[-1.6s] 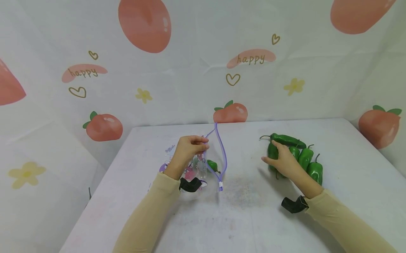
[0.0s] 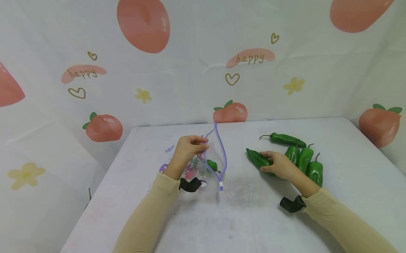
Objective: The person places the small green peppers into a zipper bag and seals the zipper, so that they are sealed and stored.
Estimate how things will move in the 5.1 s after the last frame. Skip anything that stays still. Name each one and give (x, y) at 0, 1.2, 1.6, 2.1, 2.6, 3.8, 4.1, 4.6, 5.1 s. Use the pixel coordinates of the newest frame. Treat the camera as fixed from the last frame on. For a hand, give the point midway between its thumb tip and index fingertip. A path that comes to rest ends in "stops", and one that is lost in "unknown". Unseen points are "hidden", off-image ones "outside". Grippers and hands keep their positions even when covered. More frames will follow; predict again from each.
green pepper: (260, 161) (257, 159) (253, 157) (248, 157) (244, 157) (233, 165) (230, 166) (228, 168) (226, 169)
right hand: (259, 162) (256, 159) (252, 157) (248, 158) (244, 159) (236, 167) (233, 169) (229, 171) (228, 172)

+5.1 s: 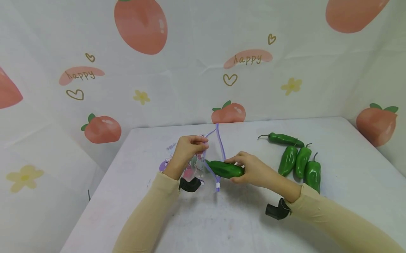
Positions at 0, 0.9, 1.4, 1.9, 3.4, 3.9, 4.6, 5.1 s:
green pepper: (225, 169) (221, 171) (219, 171) (217, 171) (212, 171) (211, 172) stops

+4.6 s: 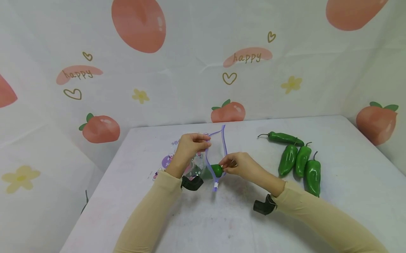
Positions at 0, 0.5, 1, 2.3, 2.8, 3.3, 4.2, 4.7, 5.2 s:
right hand: (221, 170) (220, 172) (220, 174) (227, 149) (244, 137) (265, 128) (281, 141) (282, 145) (281, 147)

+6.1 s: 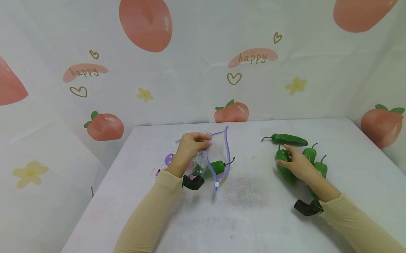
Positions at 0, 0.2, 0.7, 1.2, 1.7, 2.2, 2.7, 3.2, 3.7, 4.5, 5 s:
green pepper: (285, 165) (285, 168) (284, 169) (282, 168) (281, 168) (278, 165) (273, 164) (266, 165) (259, 168) (251, 172) (246, 172)
right hand: (280, 154) (278, 157) (276, 161) (274, 165) (273, 164) (270, 160) (265, 159) (259, 161) (252, 164) (244, 170) (241, 173)

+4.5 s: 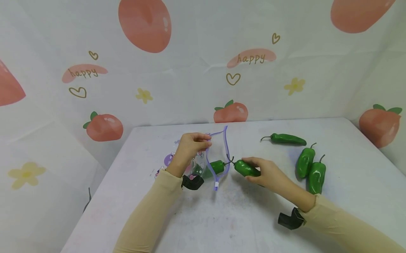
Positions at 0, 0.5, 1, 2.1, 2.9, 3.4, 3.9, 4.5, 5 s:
green pepper: (250, 171) (246, 171) (242, 173) (237, 173) (233, 174) (232, 174) (231, 173) (228, 172) (227, 173)
right hand: (243, 170) (240, 172) (237, 174) (235, 177) (233, 178) (233, 177) stops

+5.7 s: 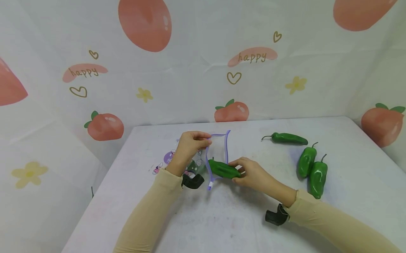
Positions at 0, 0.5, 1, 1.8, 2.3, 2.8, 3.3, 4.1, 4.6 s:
green pepper: (225, 170) (223, 169) (222, 168) (220, 168) (218, 168) (217, 167) (216, 166) (214, 165) (213, 165)
right hand: (230, 174) (230, 173) (228, 171) (228, 172) (227, 172) (226, 171) (227, 170) (224, 169) (223, 169)

